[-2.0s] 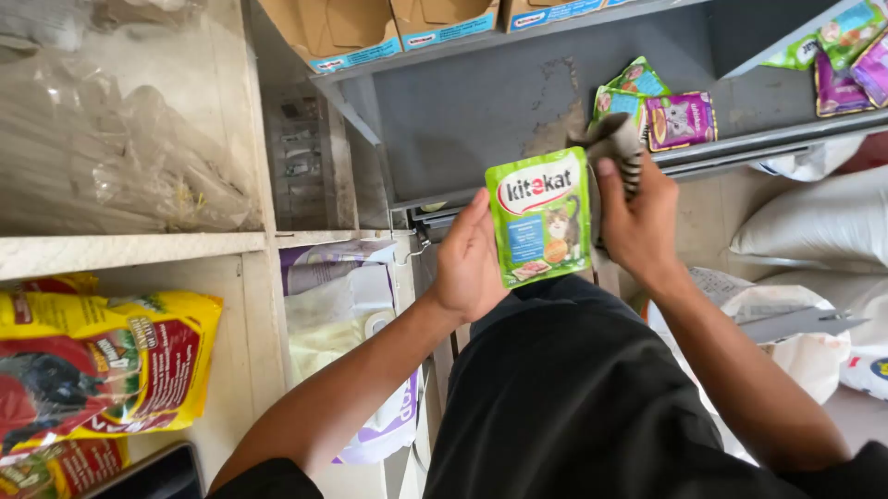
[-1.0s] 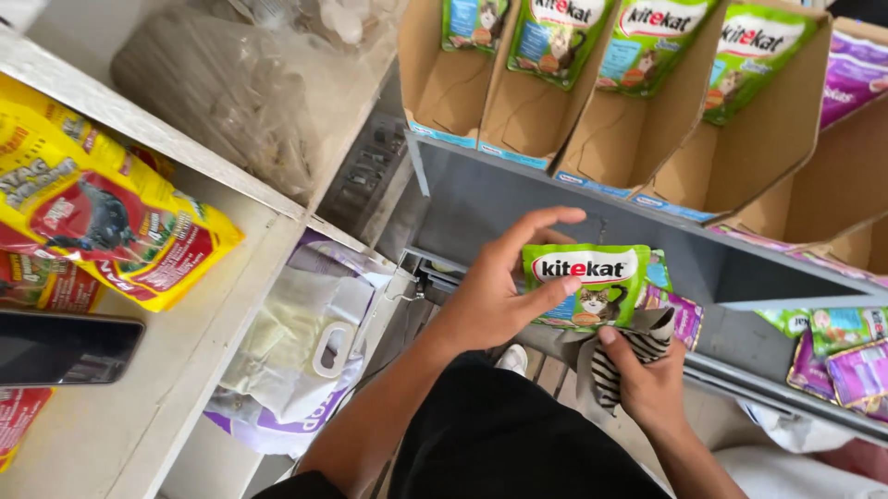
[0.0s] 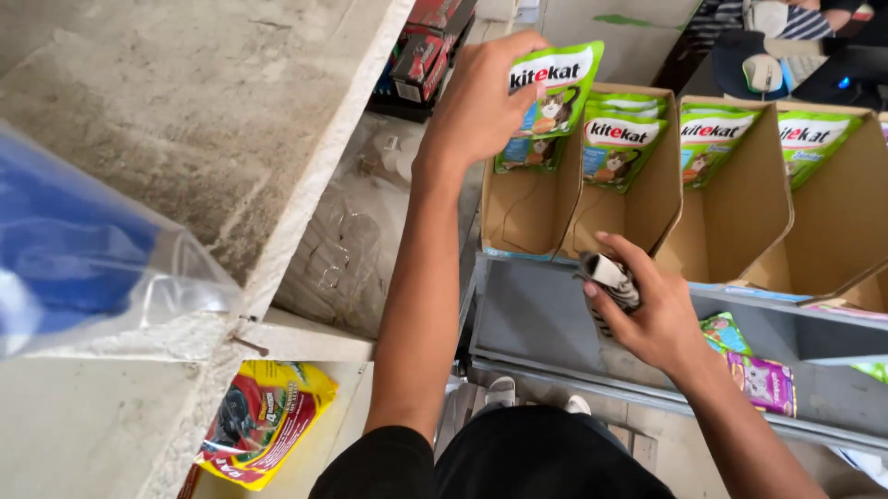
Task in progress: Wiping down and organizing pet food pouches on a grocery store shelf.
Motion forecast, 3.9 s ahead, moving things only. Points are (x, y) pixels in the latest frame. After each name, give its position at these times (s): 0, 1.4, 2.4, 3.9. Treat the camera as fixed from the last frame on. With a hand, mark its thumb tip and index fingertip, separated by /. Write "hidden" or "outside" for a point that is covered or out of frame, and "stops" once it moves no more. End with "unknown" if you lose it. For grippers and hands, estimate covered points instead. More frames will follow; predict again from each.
green Kitekat pouch: (547, 91) (544, 141) (693, 166) hidden
gray striped cloth: (610, 287) (554, 287) (702, 443) outside
purple Whiskas pouch: (760, 384) (760, 384) (760, 384) (843, 427)
left hand: (533, 92)/(545, 62) (563, 173)/(531, 150) (759, 344)/(783, 339) (837, 434)/(842, 414)
right hand: (593, 292)/(603, 238) (548, 302)/(547, 263) (698, 427)/(727, 411) outside/(871, 492)

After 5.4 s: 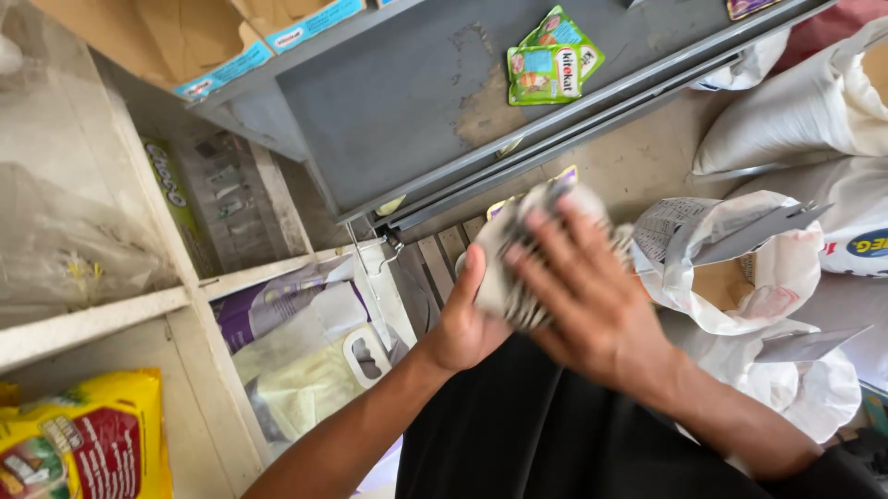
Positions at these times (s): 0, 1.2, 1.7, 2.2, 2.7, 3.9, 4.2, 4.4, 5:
gray striped cloth: (545, 259) (552, 275) (558, 238) (524, 265) (532, 252) (546, 249) (548, 249) (549, 249) (558, 257)
purple Whiskas pouch: (538, 222) (552, 221) (516, 241) (556, 209) (552, 209) (560, 217) (562, 218) (527, 234) (526, 237)
left hand: (476, 255)/(531, 204) (488, 246)/(554, 228) (472, 234)/(558, 200) (476, 237)/(556, 213) (474, 236)/(550, 219) (484, 240)/(564, 244) (483, 240)/(564, 218) (474, 243)/(553, 199) (486, 248)/(566, 209)
right hand: (521, 308)/(513, 249) (524, 331)/(526, 260) (544, 263)/(559, 195) (514, 323)/(504, 257) (514, 309)/(513, 237) (526, 298)/(535, 230) (531, 298)/(540, 227) (544, 275)/(555, 208) (547, 285)/(558, 218)

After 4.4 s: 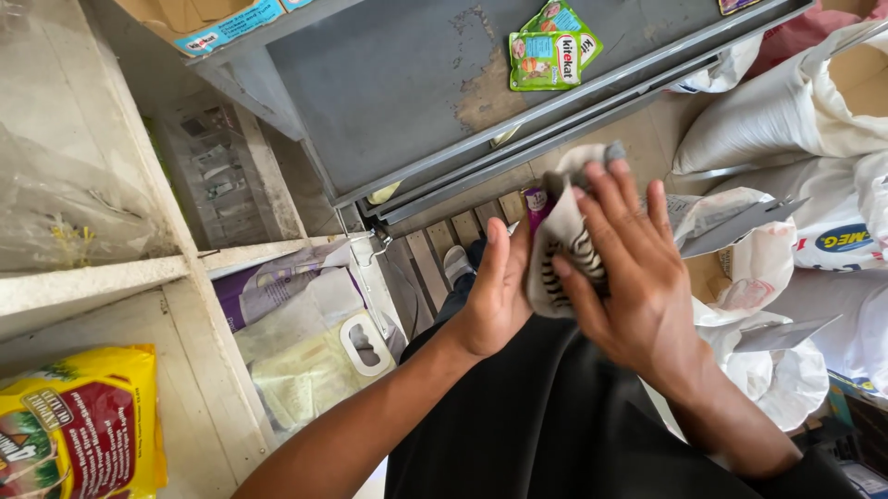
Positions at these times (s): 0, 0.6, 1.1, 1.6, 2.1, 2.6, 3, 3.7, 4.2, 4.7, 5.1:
gray striped cloth: (570, 236) (580, 243) (564, 276) (567, 266) (595, 247) (559, 269) (577, 250) (561, 266) (579, 248) (572, 264) (588, 249)
purple Whiskas pouch: (541, 222) (543, 225) (587, 210) (587, 209) (558, 228) (570, 203) (555, 212) (584, 203) (559, 216) (564, 202) (560, 211)
left hand: (492, 228)/(571, 186) (506, 233)/(586, 195) (509, 243)/(587, 229) (516, 247)/(586, 242) (524, 237)/(605, 203) (474, 222)/(566, 207) (482, 221)/(572, 188) (500, 231)/(578, 203) (487, 236)/(572, 201) (471, 222)/(562, 210) (480, 220)/(579, 196)
right hand: (563, 263)/(579, 192) (566, 273)/(582, 203) (552, 327)/(542, 251) (547, 327)/(548, 247) (578, 278)/(600, 209) (557, 320)/(547, 248) (564, 289)/(578, 215) (539, 320)/(545, 242) (562, 288)/(580, 216) (560, 310)/(561, 240) (573, 285)/(589, 210)

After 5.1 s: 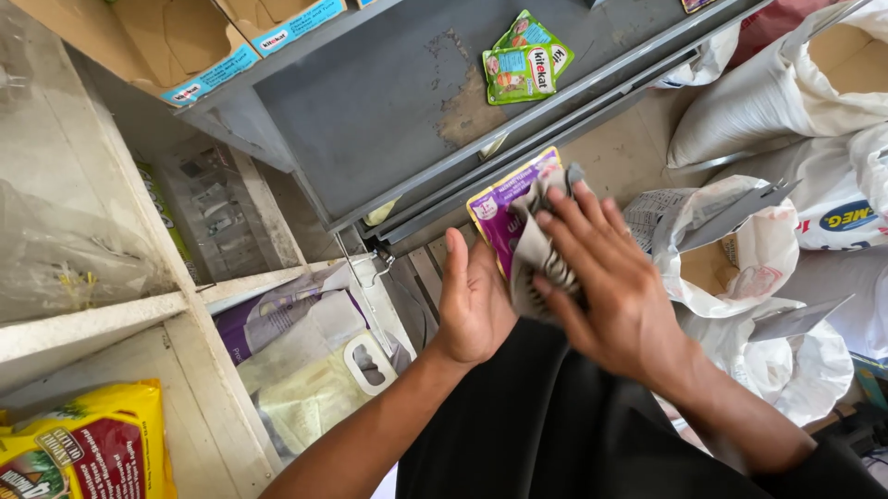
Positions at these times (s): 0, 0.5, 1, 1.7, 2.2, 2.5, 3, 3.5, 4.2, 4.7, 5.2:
gray striped cloth: (549, 249) (536, 263) (532, 284) (542, 257) (536, 275) (534, 271) (540, 254) (525, 299) (537, 276) (523, 293) (520, 298)
purple Whiskas pouch: (522, 218) (535, 206) (527, 215) (531, 203) (527, 207) (519, 209) (503, 207) (498, 207) (487, 204) (489, 202) (496, 203)
left hand: (448, 235)/(539, 202) (451, 237)/(531, 220) (441, 233)/(520, 200) (453, 227)/(538, 196) (447, 226)/(532, 206) (461, 225)/(530, 196) (447, 220)/(522, 185) (433, 216)/(511, 173) (423, 214)/(496, 167) (422, 209)/(496, 161) (428, 213)/(491, 179)
right hand: (542, 285)/(544, 214) (535, 311)/(518, 247) (526, 348)/(508, 276) (539, 292)/(533, 229) (532, 338)/(522, 268) (531, 333)/(515, 265) (540, 291)/(534, 228) (532, 355)/(500, 293) (542, 316)/(525, 257) (528, 351)/(503, 287) (528, 349)/(502, 297)

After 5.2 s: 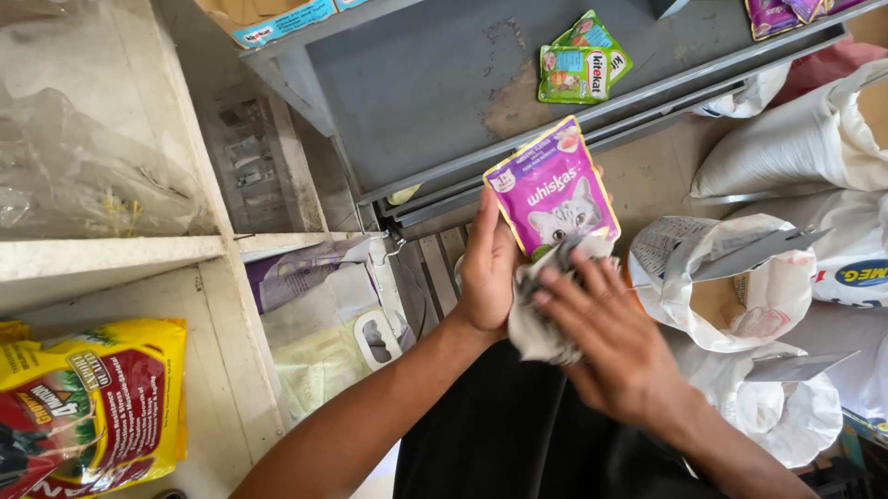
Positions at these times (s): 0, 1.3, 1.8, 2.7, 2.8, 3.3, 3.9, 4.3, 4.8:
gray striped cloth: (558, 298) (564, 273) (610, 261) (586, 235) (578, 252) (563, 267) (576, 252) (573, 254) (652, 276)
purple Whiskas pouch: (555, 198) (561, 201) (566, 221) (548, 230) (563, 214) (584, 211) (573, 199) (550, 207) (588, 229)
left hand: (484, 196)/(554, 174) (492, 202)/(570, 188) (499, 207)/(590, 193) (503, 210)/(588, 190) (496, 212)/(586, 193) (506, 216)/(595, 227) (491, 214)/(579, 201) (499, 216)/(571, 187) (516, 197)/(566, 173)
right hand: (555, 351)/(541, 294) (553, 328)/(546, 264) (599, 297)/(610, 242) (569, 269)/(581, 201) (563, 288)/(577, 221) (548, 317)/(535, 257) (560, 297)/(563, 230) (563, 255)/(566, 238) (624, 269)/(635, 275)

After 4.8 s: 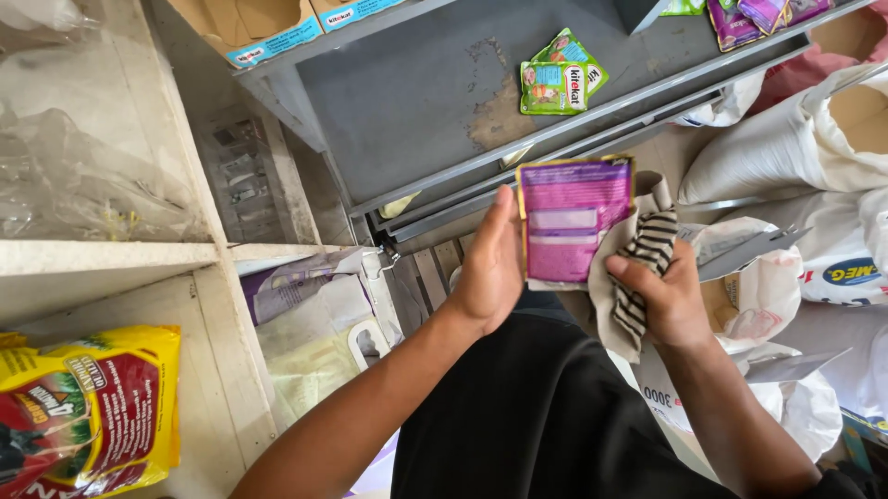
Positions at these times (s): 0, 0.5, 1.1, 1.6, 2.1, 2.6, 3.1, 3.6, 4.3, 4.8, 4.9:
gray striped cloth: (637, 266) (624, 263) (597, 243) (577, 241) (550, 255) (553, 224) (563, 231) (545, 265) (566, 231) (552, 256) (571, 230)
purple Whiskas pouch: (573, 223) (579, 217) (564, 225) (547, 208) (568, 191) (528, 206) (536, 202) (557, 192) (550, 197) (568, 195) (541, 206)
left hand: (501, 194)/(549, 171) (511, 196)/(586, 190) (517, 211)/(609, 191) (511, 216)/(593, 188) (498, 211)/(573, 206) (488, 207)/(566, 174) (495, 205)/(575, 177) (491, 202)/(563, 179) (488, 205)/(573, 190) (494, 210)/(580, 214) (498, 205)/(583, 188)
right hand: (610, 261)/(621, 266) (603, 295)/(652, 220) (579, 271)/(601, 202) (570, 273)/(577, 203) (529, 321)/(518, 245) (545, 259)/(552, 180) (560, 257)/(565, 184) (540, 312)/(525, 243) (559, 260)/(563, 194) (546, 299)/(533, 231) (565, 254)/(573, 186)

